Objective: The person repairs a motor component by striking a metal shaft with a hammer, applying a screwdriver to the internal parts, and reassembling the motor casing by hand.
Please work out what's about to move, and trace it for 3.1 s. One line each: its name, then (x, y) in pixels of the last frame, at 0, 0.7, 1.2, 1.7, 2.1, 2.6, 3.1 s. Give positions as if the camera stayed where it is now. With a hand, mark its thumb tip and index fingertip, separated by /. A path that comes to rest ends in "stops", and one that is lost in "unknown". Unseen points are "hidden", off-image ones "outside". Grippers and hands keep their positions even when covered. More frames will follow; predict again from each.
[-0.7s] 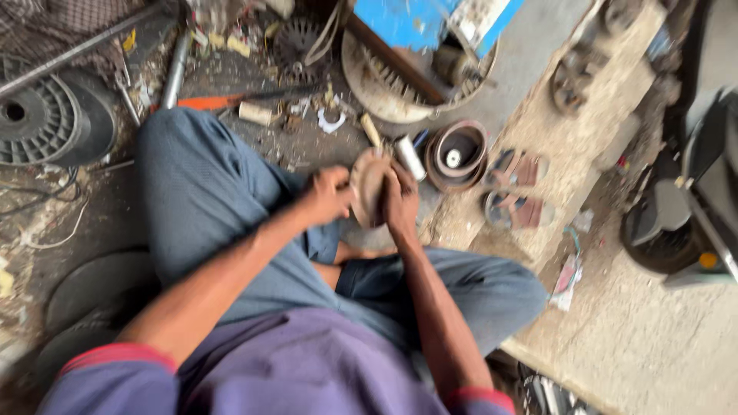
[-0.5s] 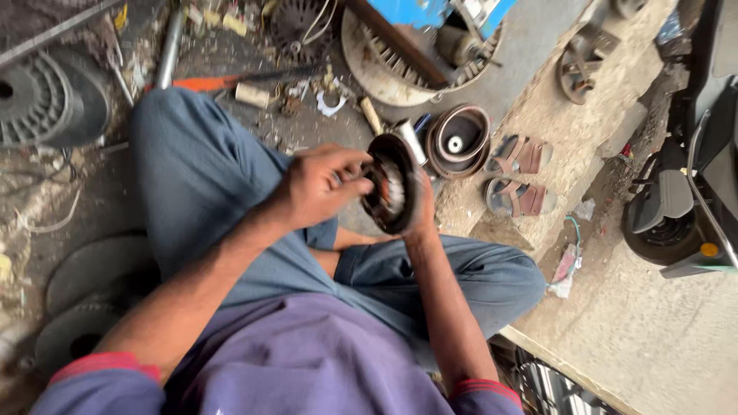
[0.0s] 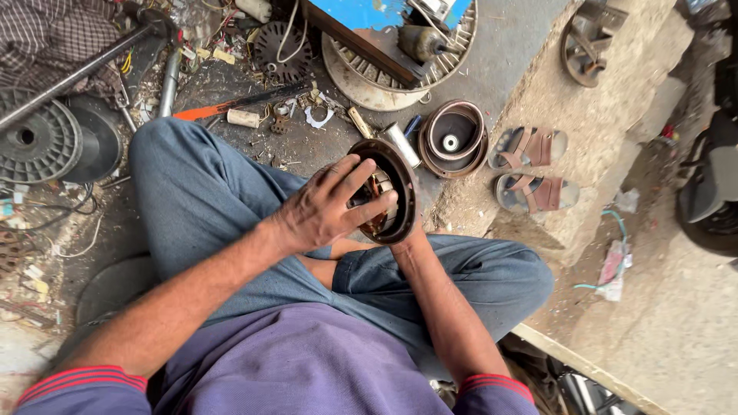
round rusty motor casing with shaft: (383, 191) (359, 185) (354, 174) (354, 177) (352, 175) (355, 177) (355, 169)
metal-handled hammer: (85, 69) (85, 69) (115, 79) (143, 87) (324, 183) (331, 173) (337, 176)
left hand: (367, 224)/(389, 185) (320, 168)/(319, 133) (230, 109)/(223, 83) (175, 100)/(159, 90) (309, 215)/(315, 176) (308, 214)/(321, 178) (309, 207)/(330, 171)
right hand: (395, 173)/(378, 162) (362, 168)/(364, 152) (343, 205)/(368, 147) (345, 210)/(372, 148) (339, 205)/(371, 147) (341, 201)/(380, 150) (344, 195)/(381, 149)

